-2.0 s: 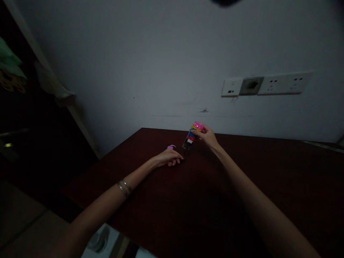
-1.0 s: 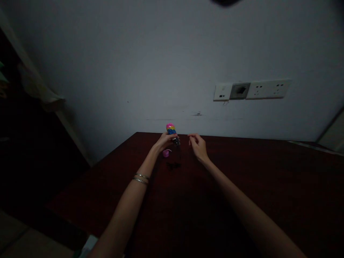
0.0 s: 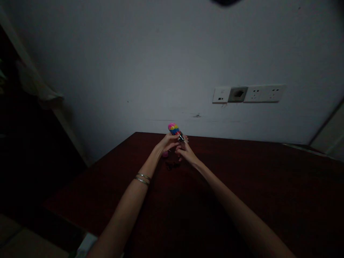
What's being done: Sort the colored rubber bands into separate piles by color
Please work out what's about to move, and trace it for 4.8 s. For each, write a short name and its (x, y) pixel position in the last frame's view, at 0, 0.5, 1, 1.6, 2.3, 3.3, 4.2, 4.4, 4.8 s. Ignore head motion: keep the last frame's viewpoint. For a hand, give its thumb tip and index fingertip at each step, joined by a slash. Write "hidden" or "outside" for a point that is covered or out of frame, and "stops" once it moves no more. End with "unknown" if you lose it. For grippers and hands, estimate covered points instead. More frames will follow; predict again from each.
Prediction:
left hand: (180, 136)/(182, 135) (174, 133)/(176, 133) (176, 133)/(178, 134) (176, 131)/(178, 133) (174, 135)/(174, 134) (180, 136)/(182, 137) (177, 134)/(179, 136) (174, 132)/(175, 134) (174, 136)/(173, 135)
right hand: (176, 151)/(180, 135) (179, 150)/(177, 139) (175, 151)/(177, 137) (179, 143)/(178, 142) (178, 161)/(177, 154) (176, 152)/(180, 138) (177, 145)/(177, 144) (177, 146)/(179, 147) (175, 158)/(174, 148)

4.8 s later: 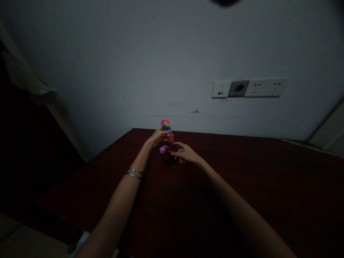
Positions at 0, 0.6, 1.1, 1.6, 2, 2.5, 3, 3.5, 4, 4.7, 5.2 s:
clear plastic bottle: (168, 130) (177, 133) (171, 131) (166, 129) (170, 133) (171, 131) (176, 133) (171, 131) stops
bunch of colored rubber bands: (167, 127) (175, 130) (170, 129) (165, 126) (170, 129) (170, 129) (174, 130) (170, 129) stops
left hand: (171, 132)/(171, 131) (178, 133)/(181, 134) (172, 130)/(175, 131) (168, 128)/(169, 129) (173, 136)/(172, 131) (173, 130)/(174, 132) (179, 135)/(181, 135) (172, 130)/(175, 131) (173, 135)/(173, 130) (177, 137)/(180, 134) (174, 136)/(178, 134)
right hand: (172, 154)/(172, 144) (171, 148)/(178, 132) (169, 146)/(172, 135) (174, 146)/(173, 145) (178, 147)/(176, 147) (179, 148)/(175, 141) (172, 149)/(176, 133) (173, 149)/(174, 136) (181, 148)/(177, 146) (173, 149)/(175, 131) (172, 151)/(172, 135)

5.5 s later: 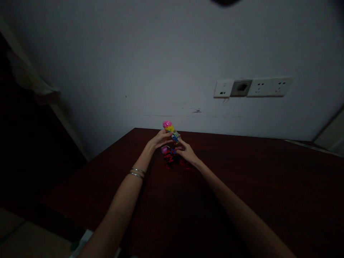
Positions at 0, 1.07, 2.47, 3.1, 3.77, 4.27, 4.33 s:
bunch of colored rubber bands: (170, 129) (173, 129) (173, 131) (174, 156) stops
right hand: (175, 151)/(174, 138) (181, 148)/(178, 146) (177, 150)/(176, 139) (179, 147)/(182, 147) (181, 148)/(177, 142) (174, 151)/(178, 134) (174, 151)/(177, 134)

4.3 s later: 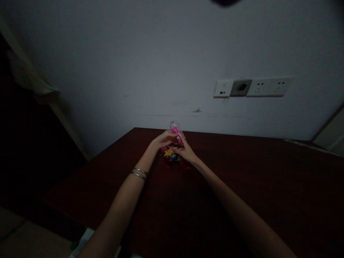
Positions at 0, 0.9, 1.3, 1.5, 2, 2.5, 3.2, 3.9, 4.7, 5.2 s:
clear plastic bottle: (177, 133) (174, 131) (173, 130) (171, 129) (179, 136) (188, 139) (185, 140) (184, 135) (182, 140) (180, 140)
pink bottle cap: (164, 149) (164, 149) (164, 149) (164, 149) (164, 149) (164, 149) (167, 137) (171, 134) stops
left hand: (178, 135)/(182, 133) (175, 136)/(177, 129) (174, 133)/(175, 130) (172, 132)/(172, 128) (177, 141)/(180, 139) (166, 147)/(167, 144) (166, 136)/(167, 138) (170, 132)/(172, 136) (175, 130)/(177, 127) (173, 124)/(173, 124)
right hand: (174, 150)/(177, 134) (183, 150)/(178, 145) (183, 148)/(178, 144) (184, 147)/(179, 143) (185, 136)/(187, 130) (188, 135)/(191, 131) (189, 138)/(192, 135) (188, 139)/(194, 131) (188, 136)/(187, 141) (183, 136)/(182, 138)

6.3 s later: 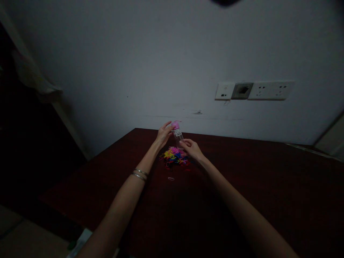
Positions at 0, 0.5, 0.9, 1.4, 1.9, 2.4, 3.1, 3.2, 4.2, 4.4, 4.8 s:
clear plastic bottle: (179, 138) (176, 138) (172, 136) (169, 131) stops
pink bottle cap: (176, 125) (172, 126) (169, 124) (169, 122) (170, 123) stops
bunch of colored rubber bands: (175, 156) (175, 156) (175, 156) (175, 156) (175, 156) (175, 156) (175, 156) (175, 156) (171, 151) (170, 152) (169, 153)
left hand: (174, 126)/(172, 121) (170, 126)/(173, 124) (168, 125)/(168, 123) (173, 124)/(168, 118) (173, 126)/(169, 120) (173, 130)/(168, 120) (168, 139)/(165, 129) (170, 147)/(172, 139) (162, 150)/(162, 148) (159, 145)/(159, 145) (156, 141)/(157, 141)
right hand: (179, 142)/(181, 141) (182, 139)/(175, 144) (186, 138)/(183, 141) (203, 143)/(200, 142) (202, 144)/(200, 144) (202, 145)/(199, 144) (195, 148)/(193, 144) (186, 150)/(184, 145) (175, 146)/(173, 144) (173, 140)/(175, 142) (175, 141)/(174, 139)

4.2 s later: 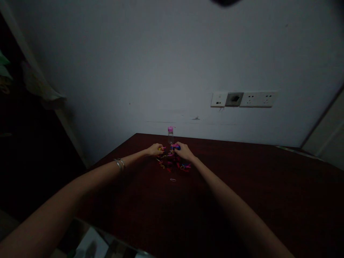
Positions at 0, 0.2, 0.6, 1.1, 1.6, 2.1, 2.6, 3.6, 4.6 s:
bunch of colored rubber bands: (171, 154) (171, 155) (170, 157) (171, 161) (173, 160) (168, 159) (168, 159) (166, 159) (164, 161)
left hand: (163, 153)/(163, 152) (161, 149)/(160, 149) (157, 145)/(159, 145) (162, 150)/(164, 144) (171, 158)/(173, 154) (160, 143)/(161, 144) (157, 165)/(161, 162) (150, 154)/(154, 155) (153, 158)/(151, 157)
right hand: (175, 150)/(173, 148) (174, 144)/(175, 146) (175, 145)/(175, 143) (177, 151)/(176, 146) (176, 160)/(174, 155) (169, 147)/(166, 142) (169, 158)/(167, 154) (183, 168)/(180, 160) (171, 155)/(170, 153)

